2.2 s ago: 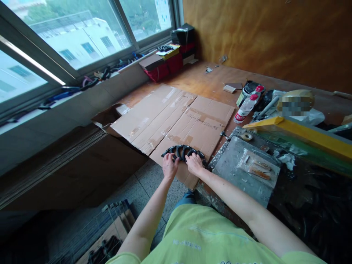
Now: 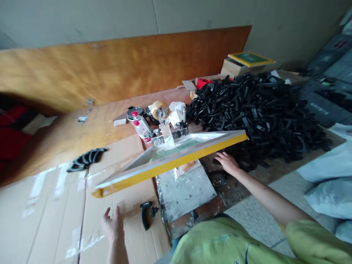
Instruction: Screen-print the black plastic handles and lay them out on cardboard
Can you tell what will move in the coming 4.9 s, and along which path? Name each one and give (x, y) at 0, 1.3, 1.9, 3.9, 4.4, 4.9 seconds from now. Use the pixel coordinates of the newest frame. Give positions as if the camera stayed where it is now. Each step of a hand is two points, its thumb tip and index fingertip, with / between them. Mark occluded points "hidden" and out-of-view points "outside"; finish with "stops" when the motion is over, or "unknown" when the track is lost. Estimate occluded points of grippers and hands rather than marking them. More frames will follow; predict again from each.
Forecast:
yellow-edged screen-printing frame: (173, 156) (187, 180) (185, 176) (169, 141) (179, 136) (182, 154)
small wooden squeegee: (166, 133) (166, 133) (177, 157) (165, 131) stops
curved black plastic handle: (145, 214) (145, 214) (145, 214) hidden hidden (128, 263)
curved black plastic handle: hidden hidden hidden (225, 156) (179, 165) hidden
left hand: (120, 205)/(112, 204) (148, 188)/(156, 183) (164, 195)/(160, 187) unknown

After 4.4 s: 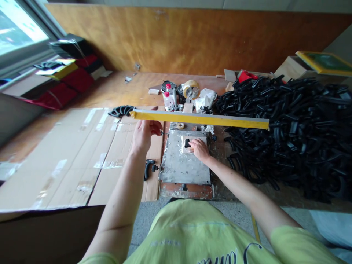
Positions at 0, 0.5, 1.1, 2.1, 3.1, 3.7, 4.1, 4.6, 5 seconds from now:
yellow-edged screen-printing frame: (198, 120) (194, 137) (190, 156) (203, 121) (196, 121) (191, 153) (190, 155) stops
small wooden squeegee: (188, 108) (188, 108) (186, 138) (189, 109) (189, 109) (189, 109) (187, 122) (188, 140) (187, 128)
curved black plastic handle: (188, 143) hidden hidden (191, 143) (143, 168) stops
right hand: (192, 145)/(189, 145) (201, 123)/(199, 116) (192, 141)/(191, 143) (198, 145)/(197, 140) (201, 138)/(204, 142) (210, 136)/(208, 136) (190, 128)/(187, 121) (192, 142)/(191, 144) (188, 133)/(185, 127)

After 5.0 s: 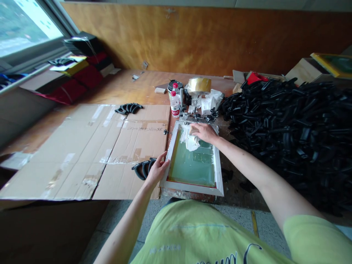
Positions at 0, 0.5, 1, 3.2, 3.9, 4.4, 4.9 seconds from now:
yellow-edged screen-printing frame: (194, 158) (210, 122) (202, 122) (198, 146) (192, 156) stops
small wooden squeegee: (194, 130) (197, 110) (197, 110) (197, 110) (195, 130) (190, 139) (195, 118)
curved black plastic handle: hidden (197, 145) (155, 165) hidden (149, 167) stops
left hand: (169, 160)/(167, 153) (157, 117)/(168, 116) (154, 168)/(158, 175) (157, 129)/(166, 130) (170, 159)/(169, 153) (170, 159)/(170, 155) (165, 151)/(166, 147)
right hand: (194, 134)/(191, 128) (208, 141)/(209, 139) (207, 163)/(202, 160) (224, 127)/(221, 127) (195, 132)/(195, 132) (195, 143)/(194, 145) (196, 123)/(193, 111)

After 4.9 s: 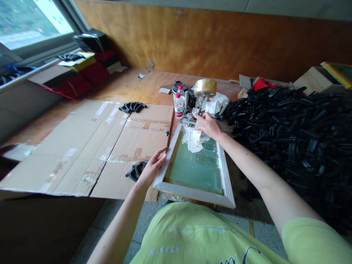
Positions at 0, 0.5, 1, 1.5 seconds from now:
yellow-edged screen-printing frame: (195, 162) (215, 132) (209, 130) (209, 130)
small wooden squeegee: (199, 122) (201, 114) (201, 114) hidden
curved black plastic handle: hidden (199, 149) (165, 174) (158, 173)
left hand: (166, 155)/(168, 149) (165, 125)/(171, 124) (167, 167)/(169, 172) (160, 170)/(161, 176)
right hand: (199, 126)/(197, 114) (209, 148)/(208, 143) (197, 169)/(194, 166) unknown

